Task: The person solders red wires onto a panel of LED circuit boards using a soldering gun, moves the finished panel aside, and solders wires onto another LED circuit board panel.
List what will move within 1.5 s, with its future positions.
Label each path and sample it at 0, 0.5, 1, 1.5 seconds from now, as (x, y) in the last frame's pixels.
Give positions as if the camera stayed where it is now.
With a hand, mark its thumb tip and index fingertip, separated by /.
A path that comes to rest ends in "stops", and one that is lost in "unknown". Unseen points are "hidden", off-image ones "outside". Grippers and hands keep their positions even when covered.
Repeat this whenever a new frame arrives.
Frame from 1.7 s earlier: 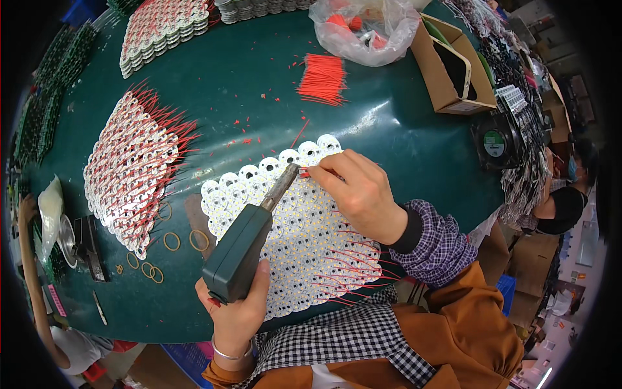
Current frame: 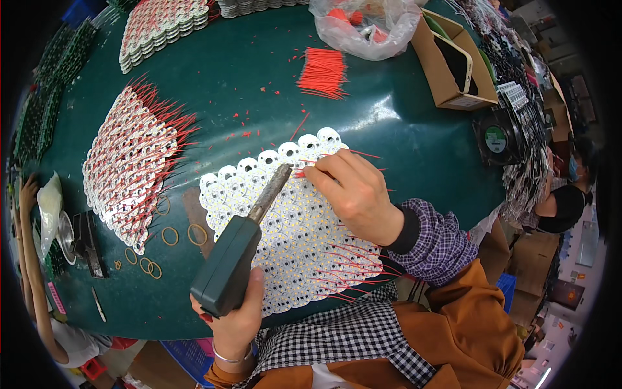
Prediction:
dark green soldering gun: (234, 254) (233, 263) (243, 261) (249, 259)
small bunch of red wires: (300, 174) (311, 188) stops
left hand: (260, 272)/(244, 264) (256, 279)/(238, 268) (266, 280)/(249, 270) (271, 279)/(257, 272)
right hand: (322, 185)/(317, 171) (336, 200)/(324, 184) (328, 197)/(323, 185) (328, 194)/(321, 184)

